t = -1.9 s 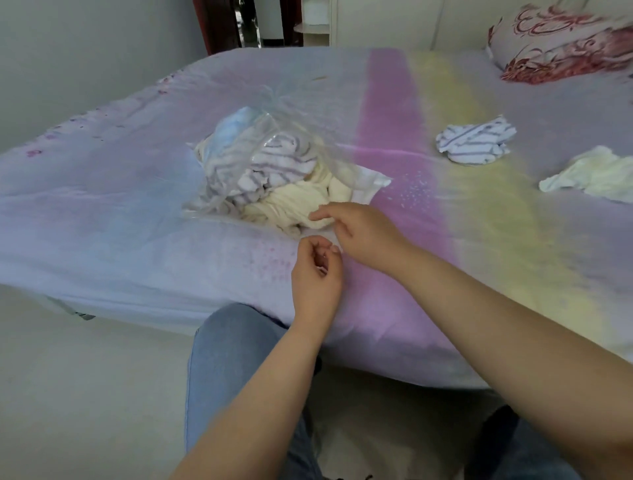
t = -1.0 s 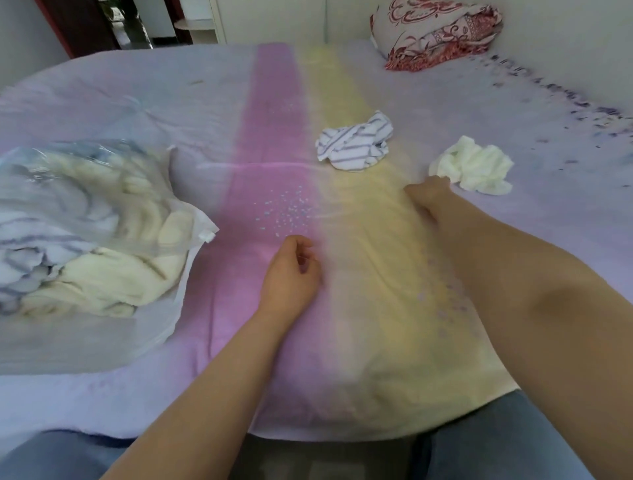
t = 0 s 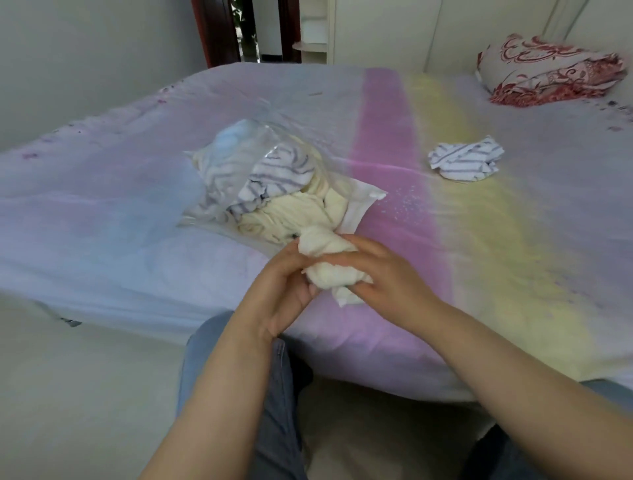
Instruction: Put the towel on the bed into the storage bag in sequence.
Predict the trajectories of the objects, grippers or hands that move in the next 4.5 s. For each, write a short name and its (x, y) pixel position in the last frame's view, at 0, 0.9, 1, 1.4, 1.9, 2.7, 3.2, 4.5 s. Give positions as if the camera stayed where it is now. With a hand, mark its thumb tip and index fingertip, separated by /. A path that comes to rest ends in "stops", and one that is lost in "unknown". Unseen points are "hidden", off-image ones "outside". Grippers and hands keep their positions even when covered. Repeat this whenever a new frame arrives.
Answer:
clear plastic storage bag: (277, 186) (276, 186) (277, 188) (277, 194) (277, 194) (277, 194) (277, 194) (264, 188)
cream towel: (329, 260) (293, 239) (290, 238) (279, 231) (279, 231) (279, 231) (279, 231) hidden
white towel with purple stripes: (466, 159) (466, 159) (466, 159) (466, 159) (466, 159) (440, 196) (389, 275) (256, 214)
left hand: (323, 255)/(336, 246) (268, 259)/(277, 284) (268, 257)/(281, 277) (357, 276)/(357, 278) (398, 238)/(394, 236) (420, 243)/(388, 207) (377, 284)/(367, 252) (254, 254)/(263, 277)
right hand: (343, 276)/(322, 246) (275, 227)/(270, 213) (279, 236)/(268, 219) (374, 227)/(355, 230) (450, 207)/(446, 193) (437, 224)/(436, 221) (403, 257)/(402, 254) (260, 247)/(244, 218)

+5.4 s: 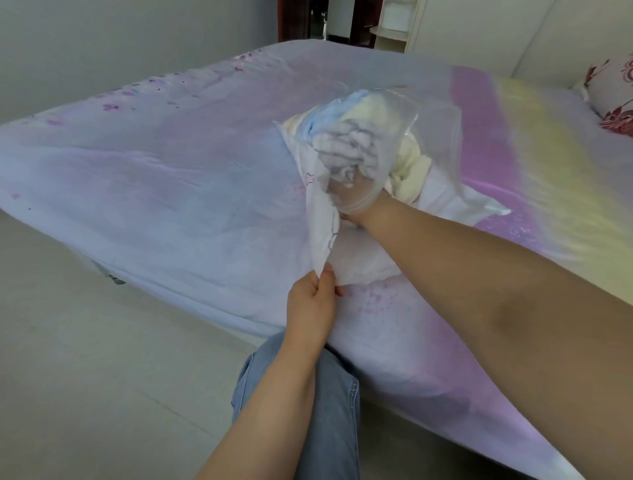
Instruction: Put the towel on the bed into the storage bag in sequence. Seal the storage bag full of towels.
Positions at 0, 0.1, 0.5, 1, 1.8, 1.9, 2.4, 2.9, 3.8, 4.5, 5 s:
clear plastic storage bag: (366, 178) (364, 186) (361, 189) (374, 201) (360, 206) (363, 206) (360, 211) (367, 212) (363, 215) (373, 215) (377, 218)
white towel with purple stripes: (350, 188) (348, 185) (368, 215) (355, 210) (342, 204) (346, 203) (350, 204) (354, 208) (354, 211) (356, 220) (359, 223)
left hand: (324, 262)/(336, 296) (313, 255)/(332, 292) (333, 253)/(346, 277) (353, 261)/(374, 265) (318, 255)/(329, 246) (318, 254)/(330, 247) (426, 278)/(423, 311) (446, 315)/(442, 353) (379, 290)/(385, 315) (383, 267)/(392, 299) (328, 264)/(333, 260)

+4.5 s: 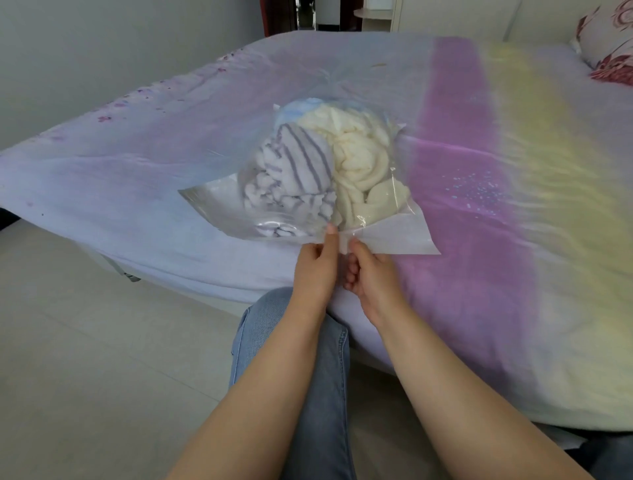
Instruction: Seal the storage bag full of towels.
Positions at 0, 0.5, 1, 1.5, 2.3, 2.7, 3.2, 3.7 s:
clear plastic storage bag: (321, 178) (328, 182) (330, 179) (330, 181) (329, 178) (334, 176) (344, 177) (350, 174)
white towel with purple stripes: (291, 178) (299, 182) (296, 176) (297, 179) (305, 181) (306, 181) (323, 179) (334, 176)
left hand: (332, 222)/(345, 251) (287, 227)/(292, 223) (327, 214)/(337, 239) (352, 243)/(355, 266) (312, 235)/(307, 258) (320, 233)/(323, 260) (292, 235)/(289, 256) (279, 232)/(281, 258)
right hand: (349, 241)/(351, 259) (355, 255)/(348, 262) (355, 246)/(351, 252) (359, 245)/(350, 263) (377, 240)/(380, 253) (318, 229)/(314, 250) (347, 227)/(341, 226) (366, 222)/(359, 223)

